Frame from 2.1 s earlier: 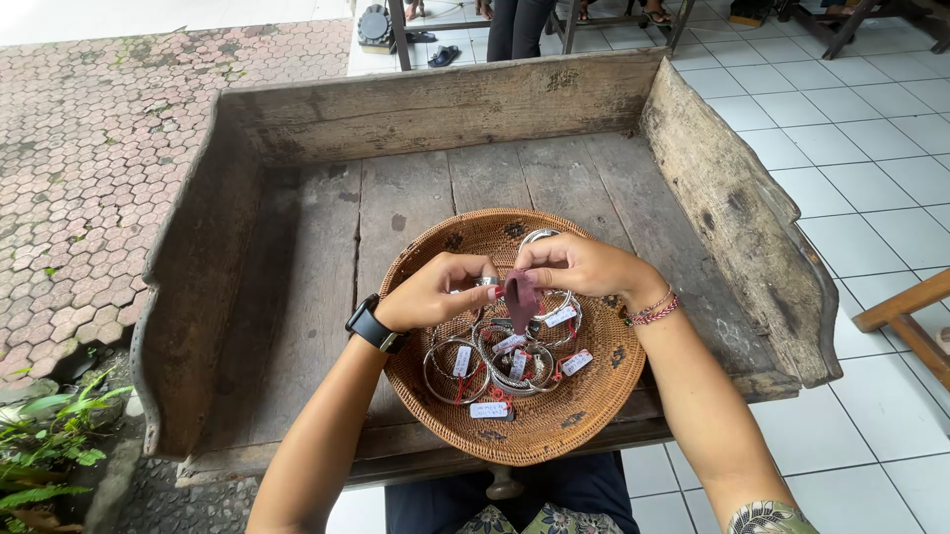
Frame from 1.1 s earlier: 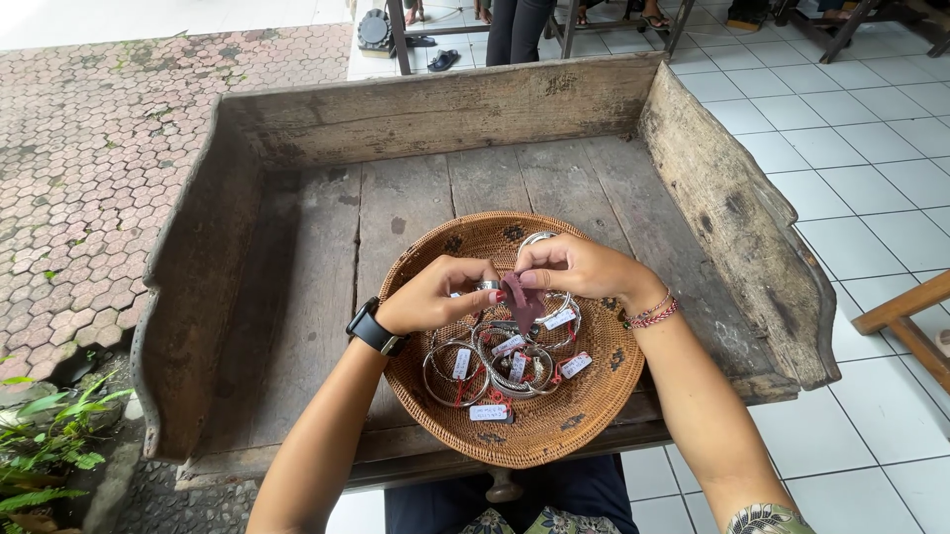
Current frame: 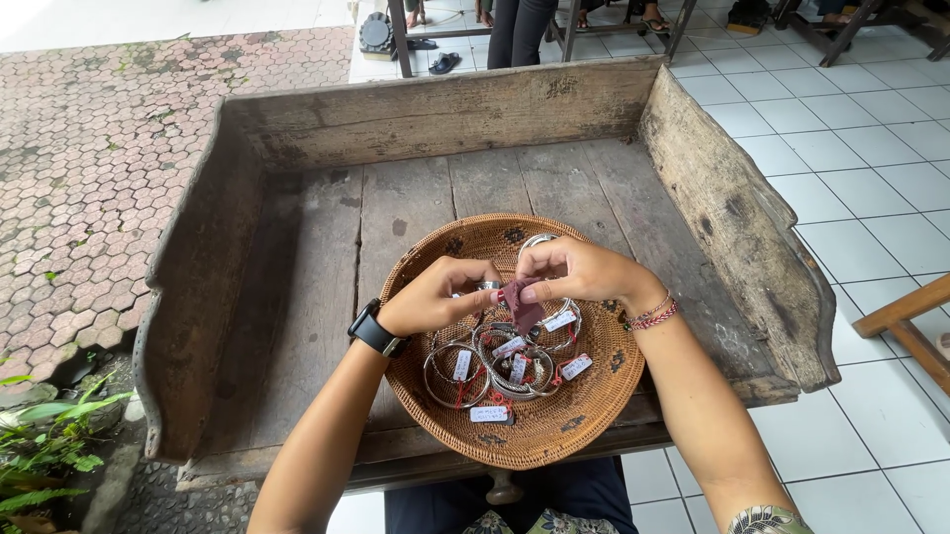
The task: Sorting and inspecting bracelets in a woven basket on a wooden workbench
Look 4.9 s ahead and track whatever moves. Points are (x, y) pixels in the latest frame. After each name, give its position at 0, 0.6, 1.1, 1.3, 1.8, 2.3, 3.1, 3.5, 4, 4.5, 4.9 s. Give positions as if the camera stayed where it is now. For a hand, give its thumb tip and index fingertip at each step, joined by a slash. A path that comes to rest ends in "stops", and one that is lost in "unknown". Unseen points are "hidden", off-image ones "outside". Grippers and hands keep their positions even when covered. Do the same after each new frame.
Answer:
maroon polishing cloth: (521, 303) (520, 300) (520, 303) (520, 300) (523, 294) (520, 287) (510, 266) (511, 280) (508, 265) stops
thin silver cuff bracelet: (497, 286) (497, 285) (498, 288) (498, 287) (498, 285) (493, 280) (487, 259) stops
left hand: (505, 297)/(495, 305) (504, 296)/(494, 305) (506, 297)/(502, 305) (504, 296)/(498, 306) (505, 296)/(502, 304) (496, 285)/(500, 295) (487, 258)/(498, 273) (491, 266)/(498, 282) (480, 252)/(493, 268) stops
right hand: (520, 297)/(519, 294) (517, 293)/(518, 300) (521, 299)/(520, 296) (519, 281)/(519, 292) (519, 283)/(522, 287) (525, 277)/(519, 280) (517, 263)/(503, 251) (513, 270)/(511, 270) (511, 276)/(498, 255) (512, 267)/(506, 258) (512, 263)/(506, 258)

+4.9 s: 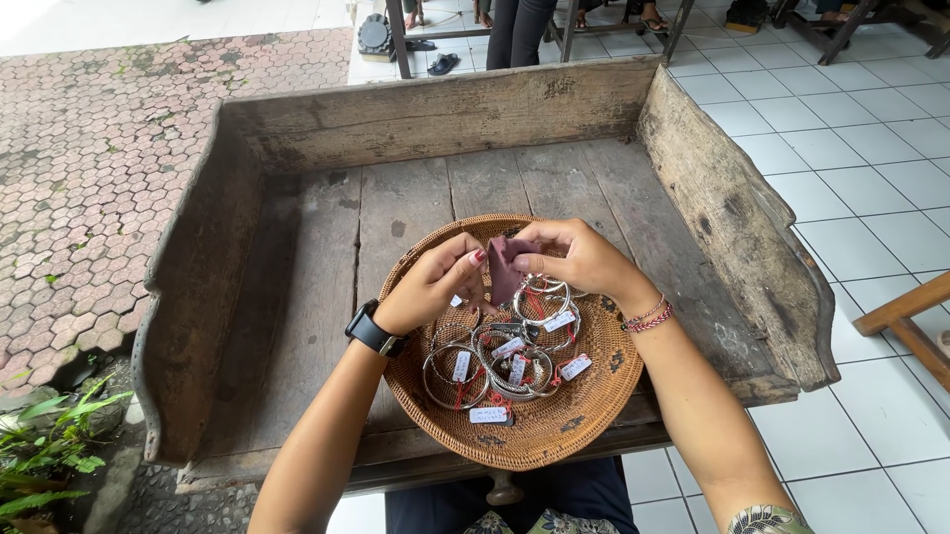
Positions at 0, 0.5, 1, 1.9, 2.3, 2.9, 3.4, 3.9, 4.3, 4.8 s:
maroon polishing cloth: (506, 266) (505, 266) (514, 267) (511, 270) (509, 269) (512, 258) (516, 260) (507, 245) (507, 246) (509, 259)
left hand: (481, 257)/(494, 271) (481, 258)/(491, 271) (485, 257)/(494, 260) (486, 263)/(495, 262) (488, 262)/(494, 259) (480, 255)/(487, 250) (487, 266)/(493, 257) (482, 251)/(483, 245) stops
right hand: (510, 263)/(504, 258) (509, 271)/(499, 257) (510, 257)/(509, 257) (508, 261)/(507, 258) (507, 267)/(504, 261) (517, 260)/(504, 240) (511, 253)/(505, 243) (522, 235)/(511, 221) (539, 212)/(519, 230) (522, 246)/(513, 243)

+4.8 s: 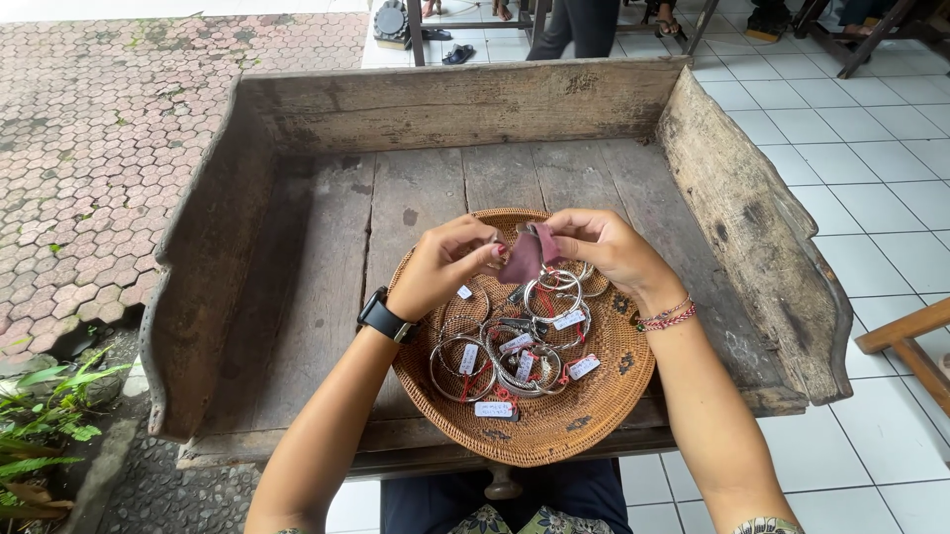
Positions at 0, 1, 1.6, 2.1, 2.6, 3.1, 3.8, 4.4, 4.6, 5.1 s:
maroon polishing cloth: (527, 254) (552, 291) (537, 301) (532, 293) (533, 295) (533, 298) (535, 296) (548, 307) (547, 307) (554, 315)
thin silver cuff bracelet: (503, 240) (515, 280) (511, 276) (510, 271) (511, 273) (512, 273) (511, 277) (514, 283) (512, 285) (520, 290)
left hand: (495, 245)/(502, 239) (519, 290)/(516, 289) (516, 290)/(501, 306) (516, 289)/(489, 299) (512, 282)/(488, 302) (511, 283)/(493, 302) (513, 289)/(489, 304) (523, 299)/(505, 309) (521, 302)/(507, 308) (521, 308)/(510, 311)
right hand: (542, 241)/(532, 238) (533, 272)/(547, 282) (525, 290)/(532, 290) (531, 285)/(527, 288) (528, 281)/(529, 289) (533, 277)/(531, 286) (531, 285)/(530, 293) (530, 283)/(534, 301) (529, 276)/(530, 298) (530, 293)/(529, 306)

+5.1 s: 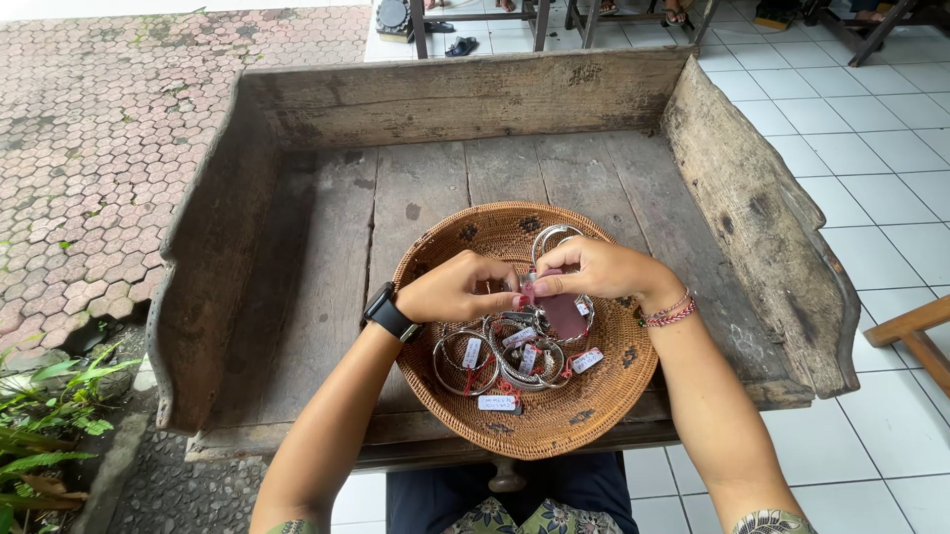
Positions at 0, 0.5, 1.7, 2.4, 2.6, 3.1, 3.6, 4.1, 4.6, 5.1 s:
maroon polishing cloth: (558, 309) (550, 313) (540, 312) (546, 297) (540, 290) (530, 278) (523, 272) (525, 256) (522, 241) (538, 245)
thin silver cuff bracelet: (524, 283) (522, 288) (522, 288) (514, 287) (514, 275) (509, 269) (509, 260) (511, 253) (516, 243) (515, 243)
left hand: (524, 302)/(513, 304) (520, 300)/(519, 309) (520, 307)/(520, 307) (518, 304)/(519, 306) (516, 293)/(516, 296) (510, 270)/(515, 272) (508, 264)/(513, 268) (507, 264)/(508, 271) (505, 254)/(504, 265) (503, 254)/(503, 265)
right hand: (534, 286)/(533, 299) (535, 291)/(525, 305) (532, 293)/(524, 306) (532, 294)/(524, 286) (527, 279)/(522, 277) (532, 262)/(511, 246) (534, 250)/(519, 246) (542, 230)/(523, 237) (555, 221)/(540, 230) (549, 210)/(534, 248)

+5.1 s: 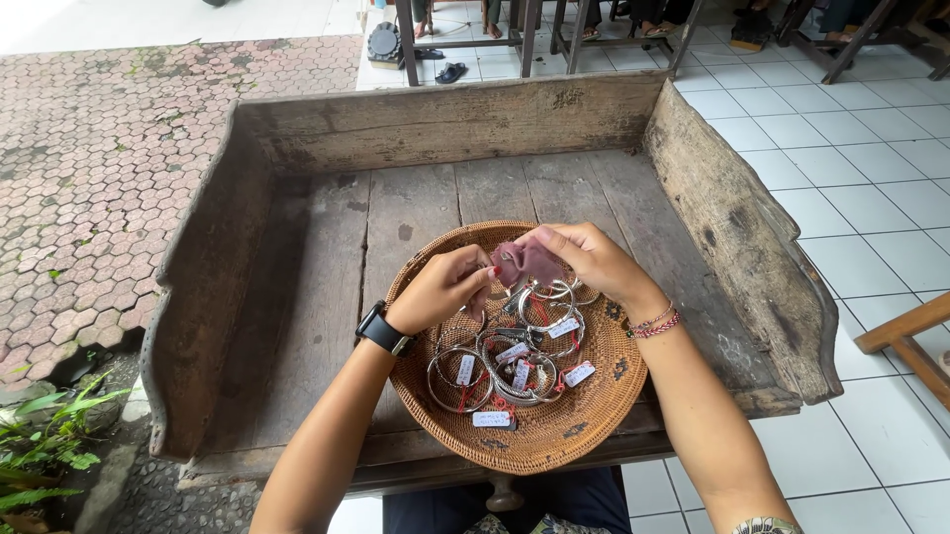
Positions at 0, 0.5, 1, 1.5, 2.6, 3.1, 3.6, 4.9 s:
maroon polishing cloth: (525, 261) (505, 277) (512, 283) (518, 292) (527, 282) (527, 274) (522, 260) (532, 312)
thin silver cuff bracelet: (503, 260) (494, 260) (499, 265) (502, 274) (504, 266) (502, 254) (499, 244) (504, 294)
left hand: (493, 271)/(493, 281) (490, 273)/(492, 281) (492, 277)/(496, 286) (503, 285)/(501, 297) (497, 278)/(500, 291) (491, 264)/(497, 268) (486, 259)/(496, 263) (498, 301)/(500, 318)
right hand: (535, 227)/(521, 264) (525, 259)/(523, 287) (520, 271)/(515, 251) (515, 278)/(506, 265) (520, 262)/(508, 259) (527, 254)/(514, 247) (535, 238)/(525, 231) (519, 297)/(514, 296)

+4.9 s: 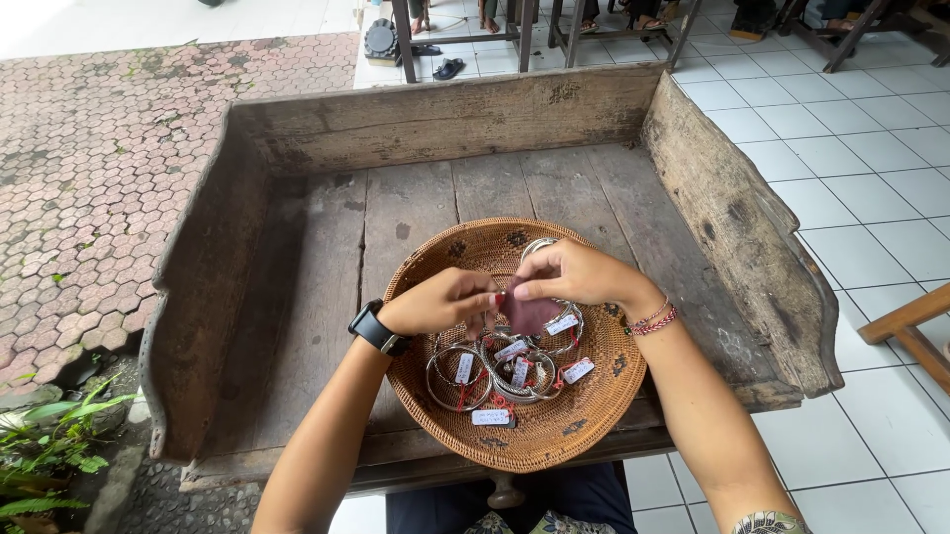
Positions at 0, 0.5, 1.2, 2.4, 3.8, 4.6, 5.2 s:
maroon polishing cloth: (530, 309) (521, 263) (528, 283) (525, 295) (523, 303) (515, 270) (516, 269)
thin silver cuff bracelet: (502, 291) (493, 244) (504, 264) (501, 276) (507, 279) (492, 249) (496, 248)
left hand: (496, 297)/(497, 315) (477, 253)/(486, 264) (490, 268)/(495, 284) (493, 281)/(502, 294) (491, 289)/(502, 295) (480, 258)/(490, 256) (478, 256)/(487, 260)
right hand: (516, 294)/(512, 293) (521, 252)/(512, 244) (516, 268)/(512, 272) (517, 287)/(513, 285) (522, 305)/(512, 300) (518, 270)/(511, 257) (515, 266)/(512, 263)

